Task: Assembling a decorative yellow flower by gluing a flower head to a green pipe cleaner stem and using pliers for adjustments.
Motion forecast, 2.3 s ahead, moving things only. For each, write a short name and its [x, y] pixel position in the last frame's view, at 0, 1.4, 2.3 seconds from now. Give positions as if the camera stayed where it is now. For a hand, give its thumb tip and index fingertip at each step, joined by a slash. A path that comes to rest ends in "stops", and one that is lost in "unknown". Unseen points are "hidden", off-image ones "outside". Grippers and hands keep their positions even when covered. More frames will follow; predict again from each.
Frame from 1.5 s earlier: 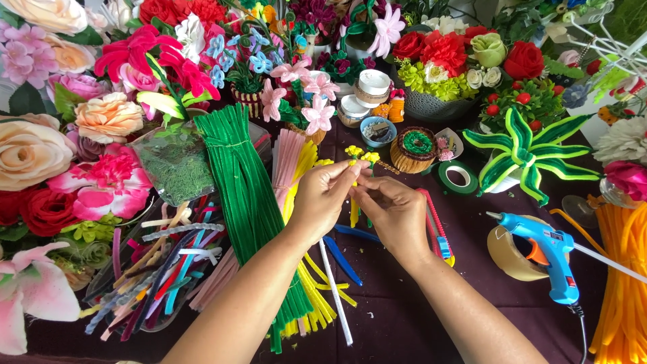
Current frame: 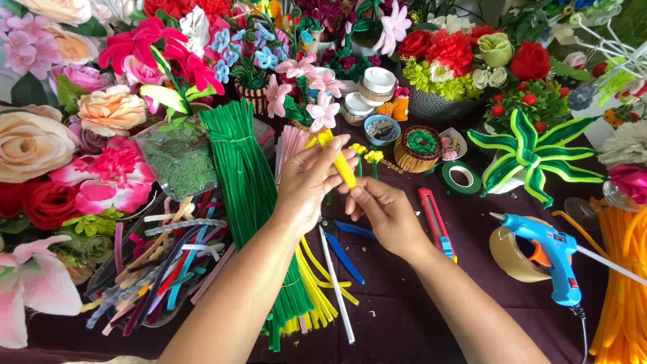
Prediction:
short yellow pipe cleaner bunch: [339, 162] [353, 162] [342, 155]
blue-handled pliers: [340, 239] [375, 191] [365, 188]
left hand: [339, 143]/[346, 135] [354, 167]/[362, 161] [347, 160]/[351, 152]
right hand: [354, 186]/[341, 203] [382, 193]/[356, 182] [368, 199]/[351, 187]

